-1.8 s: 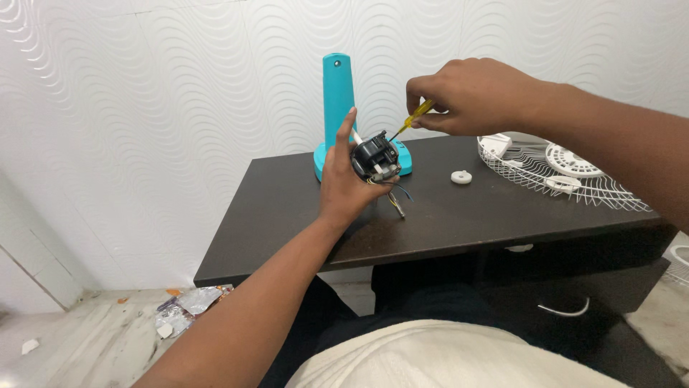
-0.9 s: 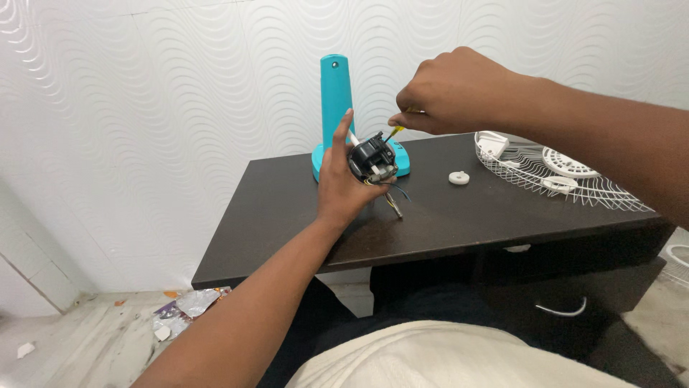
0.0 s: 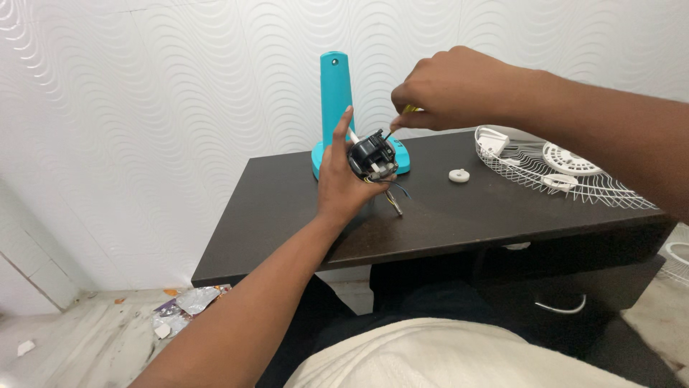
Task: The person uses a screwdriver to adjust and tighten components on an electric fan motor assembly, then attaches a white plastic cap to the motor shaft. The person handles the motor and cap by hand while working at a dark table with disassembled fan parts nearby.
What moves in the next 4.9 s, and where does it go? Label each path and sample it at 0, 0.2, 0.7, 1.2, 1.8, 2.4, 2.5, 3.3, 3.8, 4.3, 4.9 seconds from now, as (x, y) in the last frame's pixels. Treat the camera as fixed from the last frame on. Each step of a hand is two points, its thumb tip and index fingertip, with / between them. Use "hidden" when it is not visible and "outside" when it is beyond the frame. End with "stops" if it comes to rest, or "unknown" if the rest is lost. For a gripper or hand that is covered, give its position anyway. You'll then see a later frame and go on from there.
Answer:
yellow screwdriver: (406, 112) (401, 116) (394, 128) (396, 126) (403, 120) (405, 112) (405, 114) (404, 114) (399, 119) (388, 131) (392, 117)
left hand: (394, 182)/(348, 108) (395, 183)/(347, 109) (394, 183)/(348, 109) (397, 182)/(349, 108) (395, 183)/(348, 110) (394, 184)/(347, 109) (393, 184)/(347, 109) (395, 183)/(349, 108) (395, 184)/(350, 109) (396, 183)/(352, 110) (393, 185)/(370, 115)
right hand: (405, 128)/(425, 109) (404, 129)/(415, 110) (400, 125)/(425, 110) (404, 123)/(428, 108) (409, 131)/(404, 107) (416, 119)/(417, 106) (417, 123)/(418, 107) (414, 121)/(415, 108) (407, 128)/(413, 115) (392, 125)/(410, 116) (395, 128)/(393, 119)

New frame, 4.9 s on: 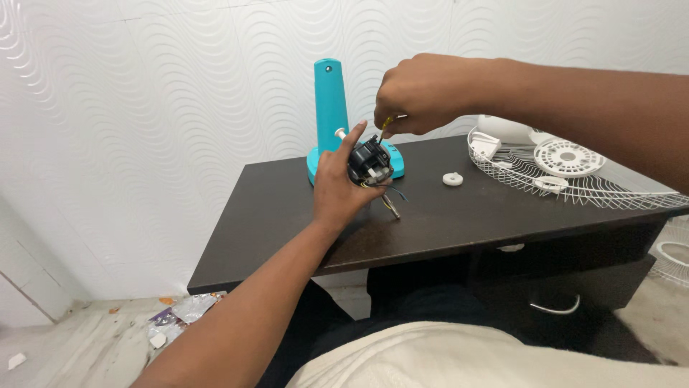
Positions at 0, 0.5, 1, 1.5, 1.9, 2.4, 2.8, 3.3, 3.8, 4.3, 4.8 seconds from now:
yellow screwdriver: (386, 124) (395, 119) (451, 152) (468, 203) stops
small metal screw: hidden hidden hidden hidden hidden hidden (474, 127) (381, 170) (373, 176) (386, 170) (387, 170)
left hand: (388, 191)/(364, 123) (389, 191)/(366, 124) (393, 190)/(364, 121) (395, 186)/(366, 120) (391, 188)/(363, 122) (392, 188)/(362, 122) (395, 189)/(346, 117) (398, 187)/(337, 117) (400, 194)/(347, 119) (397, 190)/(354, 121) (397, 192)/(355, 121)
right hand: (390, 135)/(387, 126) (396, 131)/(392, 129) (445, 161)/(443, 155) (502, 141)/(497, 135) (518, 169)/(510, 166) (515, 172)/(515, 169) (480, 133)/(479, 128) (385, 178)/(385, 167) (380, 186)/(379, 174) (389, 177)/(391, 166) (391, 175)/(391, 167)

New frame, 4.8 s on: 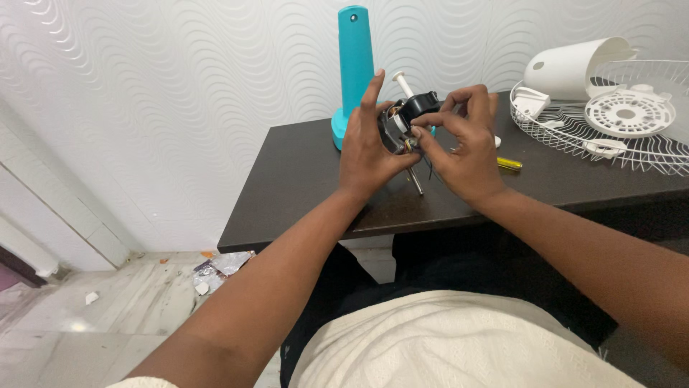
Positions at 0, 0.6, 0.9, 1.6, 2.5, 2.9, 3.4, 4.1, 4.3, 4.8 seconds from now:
small metal screw: (412, 127) (415, 125) (432, 116) (433, 117) (420, 122) (419, 121) (416, 121) (418, 121) (417, 121) hidden
left hand: (422, 152)/(378, 74) (417, 156)/(380, 77) (418, 157)/(383, 77) (415, 156)/(386, 79) (416, 155)/(388, 80) (416, 154)/(388, 79) (415, 155)/(388, 80) (414, 154)/(388, 82) (415, 152)/(387, 81) (408, 151)/(383, 82)
right hand: (417, 133)/(417, 124) (419, 130)/(422, 121) (437, 115)/(437, 114) (444, 120)/(439, 110) (423, 128)/(426, 118) (423, 127)/(426, 117) (419, 126)/(422, 118) (424, 127)/(427, 121) (423, 130)/(426, 123) (434, 136)/(412, 120)

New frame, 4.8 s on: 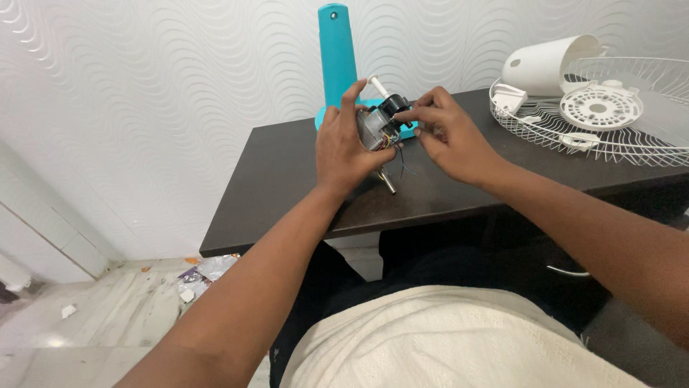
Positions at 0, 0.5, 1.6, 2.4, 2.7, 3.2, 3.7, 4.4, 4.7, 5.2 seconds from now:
yellow screwdriver: (495, 159) (495, 159) hidden (459, 141) (441, 106) (438, 105) (431, 103) (432, 95) stops
right hand: (417, 133)/(394, 118) (406, 129)/(401, 120) (410, 132)/(399, 119) (471, 149)/(476, 142) (448, 116)/(450, 105) (446, 115)/(445, 101) (438, 98)/(438, 91) (440, 102)/(441, 89) (435, 101)/(435, 93) (439, 108)/(433, 82)

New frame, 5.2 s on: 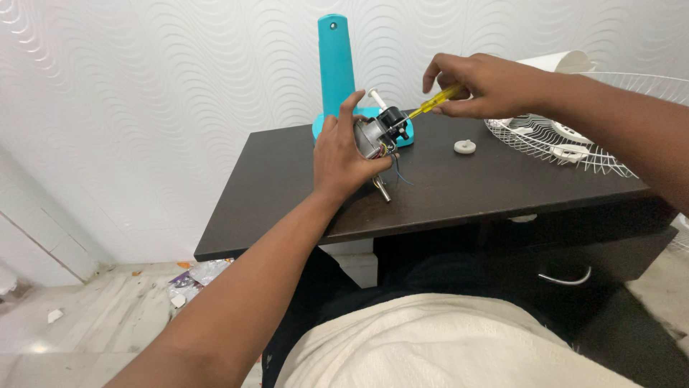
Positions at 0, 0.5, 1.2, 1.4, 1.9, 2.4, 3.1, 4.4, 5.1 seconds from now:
fan motor assembly: (379, 133) (381, 132) (384, 139) (389, 146) stops
yellow screwdriver: (428, 105) (431, 107) (433, 112) (440, 128) (442, 136) (434, 137) (436, 137) (439, 128) (427, 131)
left hand: (388, 161)/(363, 93) (391, 160)/(365, 91) (392, 167)/(372, 96) (392, 173)/(381, 106) (394, 177)/(384, 131) stops
right hand: (437, 116)/(431, 91) (437, 117)/(435, 100) (437, 118)/(440, 108) (442, 136)/(444, 127) (440, 153)/(444, 131) (429, 138)/(444, 143) (428, 145)/(439, 136) (427, 134)/(441, 128) (421, 138)/(431, 130)

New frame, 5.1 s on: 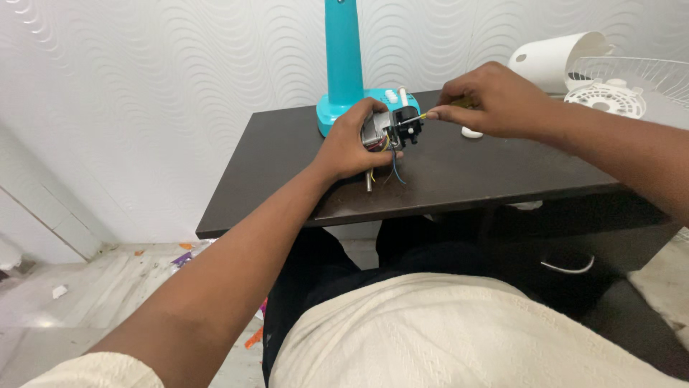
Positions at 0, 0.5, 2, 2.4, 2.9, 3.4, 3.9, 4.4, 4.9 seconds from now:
yellow screwdriver: (433, 113) (426, 118) (440, 114) (438, 115) (436, 116) (434, 114) (438, 114) (436, 115) (417, 120)
right hand: (427, 120)/(437, 112) (434, 120)/(449, 118) (428, 132)/(433, 113) (430, 126)/(436, 112) (431, 126)/(434, 115) (431, 128)/(432, 117) (437, 127)/(432, 116) (434, 129)/(423, 117) (421, 122)/(428, 120)

